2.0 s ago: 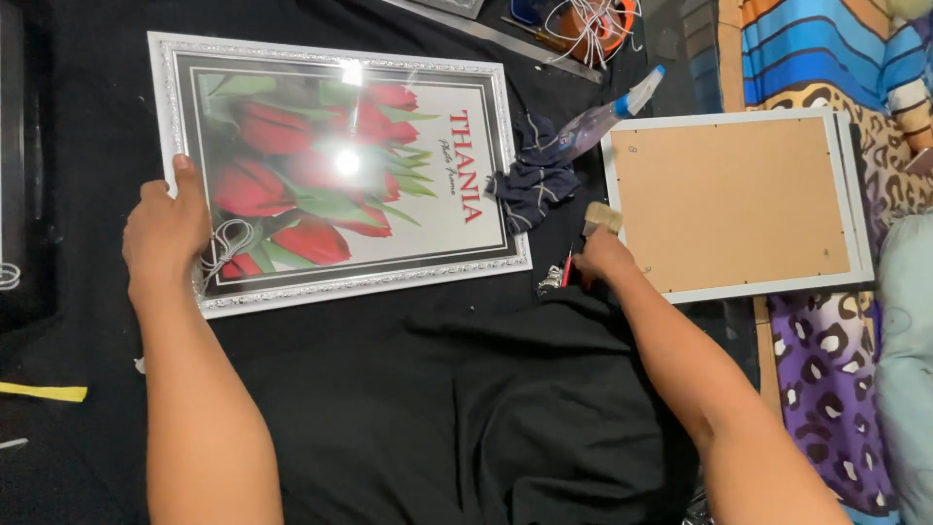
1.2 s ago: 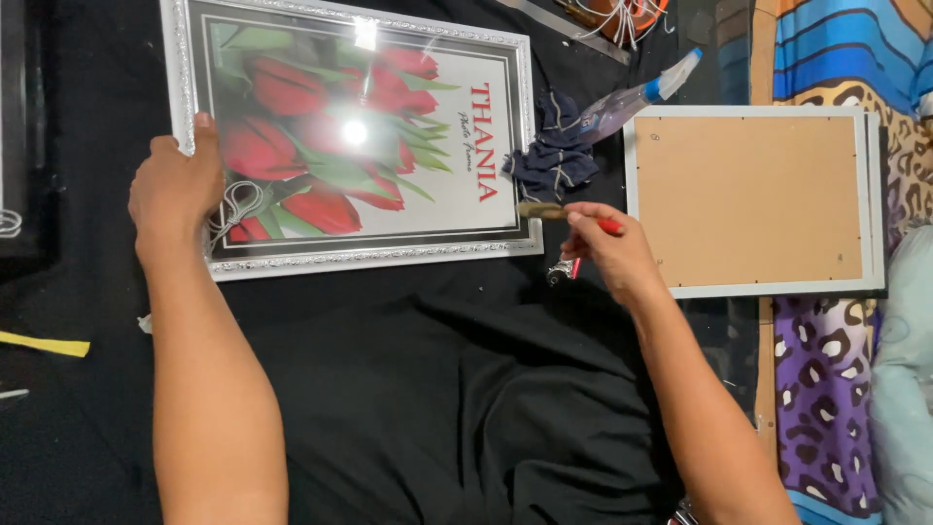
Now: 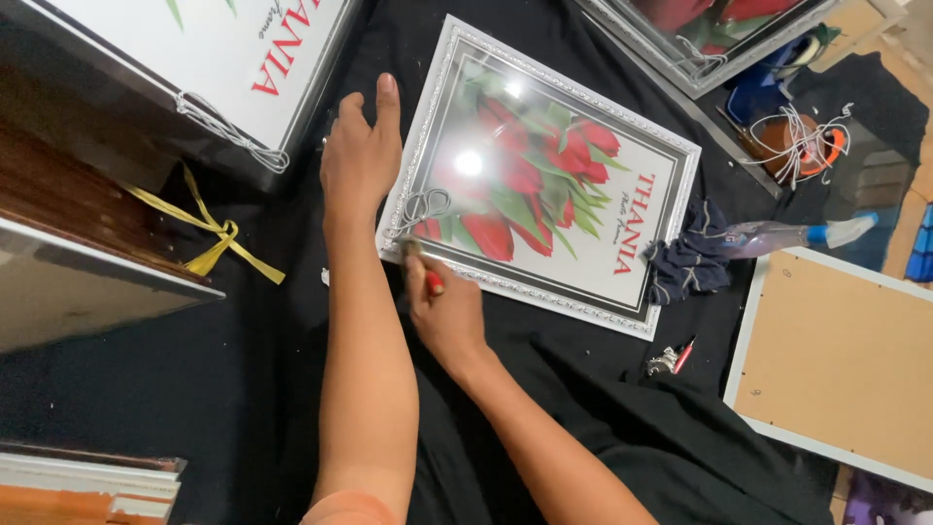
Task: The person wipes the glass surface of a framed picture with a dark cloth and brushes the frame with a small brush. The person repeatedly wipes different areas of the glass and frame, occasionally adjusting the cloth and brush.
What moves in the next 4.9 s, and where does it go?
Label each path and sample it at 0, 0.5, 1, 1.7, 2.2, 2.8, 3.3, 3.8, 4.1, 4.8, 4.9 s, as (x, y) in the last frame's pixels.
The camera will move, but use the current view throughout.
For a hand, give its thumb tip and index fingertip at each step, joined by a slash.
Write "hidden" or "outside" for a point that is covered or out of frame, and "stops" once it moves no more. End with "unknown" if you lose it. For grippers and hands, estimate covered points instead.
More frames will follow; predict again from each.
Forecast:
small paintbrush with red-tipped handle: (418, 262) (422, 153) outside outside (688, 125) outside outside (571, 273) (649, 333) (783, 339) (771, 341)
left hand: (386, 78)/(357, 98) (384, 69)/(365, 103) (392, 74)/(369, 103) (409, 90)/(379, 112) (430, 81)/(402, 113) (416, 83)/(389, 112) (400, 76)/(375, 103) (414, 86)/(383, 99) (428, 93)/(394, 110) (456, 127)/(409, 136) (462, 135)/(410, 137)
right hand: (413, 263)/(408, 267) (427, 148)/(426, 167) outside/(446, 23) outside/(569, 8) (698, 122)/(701, 129) outside (476, 3)/(479, 12) (570, 294)/(563, 285) (618, 336)/(621, 323) (673, 295)/(687, 301) (660, 300)/(674, 311)

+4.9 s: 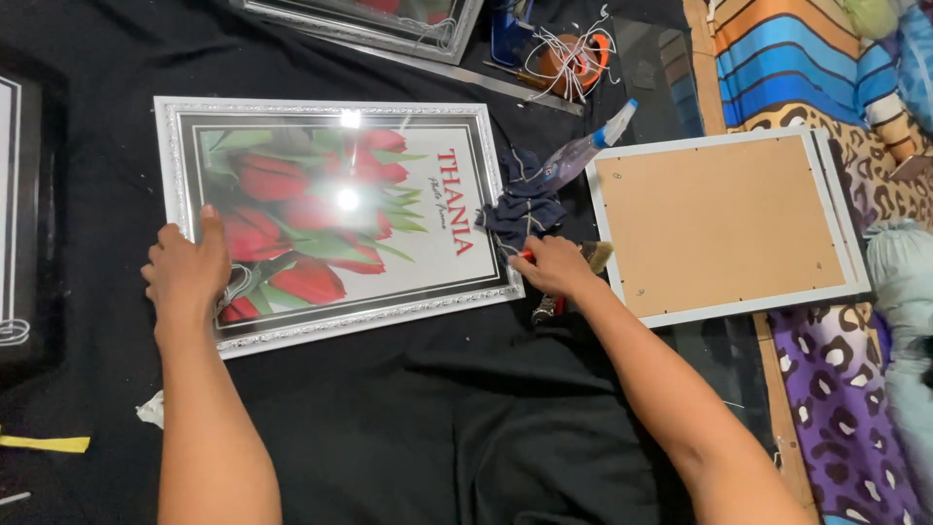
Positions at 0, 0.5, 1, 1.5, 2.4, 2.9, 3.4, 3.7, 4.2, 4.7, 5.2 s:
small paintbrush with red-tipped handle: (586, 255) (548, 250) stops
dark navy cloth with white lines: (522, 204) (524, 205) (507, 195) (425, 202) (451, 251) (400, 262) (335, 239) (466, 225) (254, 242) (450, 177) (251, 185)
left hand: (205, 209)/(172, 230) (198, 210)/(160, 231) (275, 211)/(234, 197) (395, 241)/(402, 229) (364, 244)/(347, 213) (196, 211)/(174, 242) (181, 221)/(167, 250) (194, 210)/(181, 242) (164, 199)/(157, 236) (189, 192)/(179, 226) (165, 195)/(154, 223)
right hand: (510, 257)/(532, 259) (526, 243)/(543, 251) (500, 202)/(502, 197) (514, 186)/(506, 182) (482, 260)/(483, 240) (359, 291)/(383, 252) (332, 281)/(335, 235) (463, 237)/(487, 211) (214, 282)/(205, 235) (445, 179)/(475, 159) (192, 201)/(200, 162)

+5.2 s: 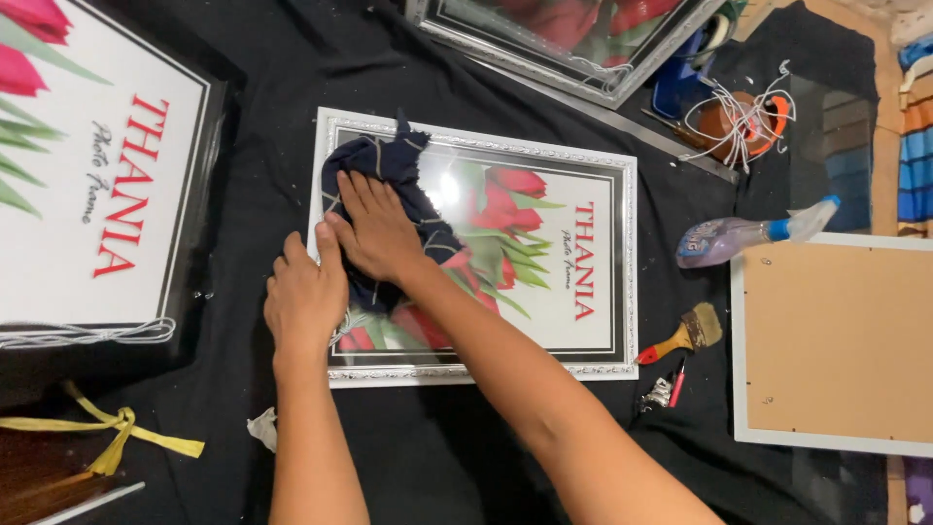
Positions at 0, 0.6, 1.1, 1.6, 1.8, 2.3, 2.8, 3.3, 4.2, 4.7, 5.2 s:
dark navy cloth with white lines: (385, 207) (582, 186) (431, 148) (461, 160) (576, 175) (612, 221) (598, 338) (407, 342) (366, 249) (578, 285) (388, 274)
left hand: (323, 223)/(296, 240) (338, 227)/(309, 243) (320, 214)/(303, 236) (320, 226)/(297, 244) (322, 224)/(295, 242) (325, 230)/(296, 244) (206, 257)/(181, 266) (182, 247)/(187, 258) (311, 227)/(287, 246) (348, 235)/(313, 252) (328, 229)/(303, 254)
right hand: (328, 216)/(340, 174) (585, 178)/(608, 153) (370, 148)/(391, 117) (454, 174)/(461, 132) (581, 175)/(598, 147) (621, 290)/(626, 261) (595, 409)/(575, 376) (390, 427)/(362, 397) (379, 330)/(373, 273) (558, 314)/(597, 292) (360, 300)/(362, 249)

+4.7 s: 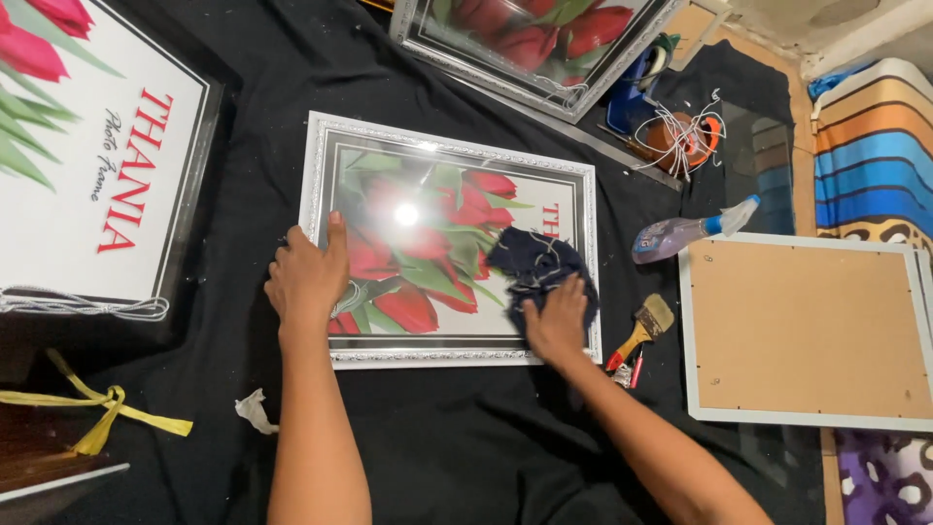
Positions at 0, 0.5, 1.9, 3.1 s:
dark navy cloth with white lines: (542, 277) (368, 261) (523, 177) (624, 316)
left hand: (335, 213)/(298, 236) (315, 210)/(288, 239) (316, 210)/(291, 238) (329, 233)/(295, 254)
right hand: (525, 303)/(560, 284) (341, 284)/(344, 237) (539, 173)/(555, 150) (675, 330)/(670, 304)

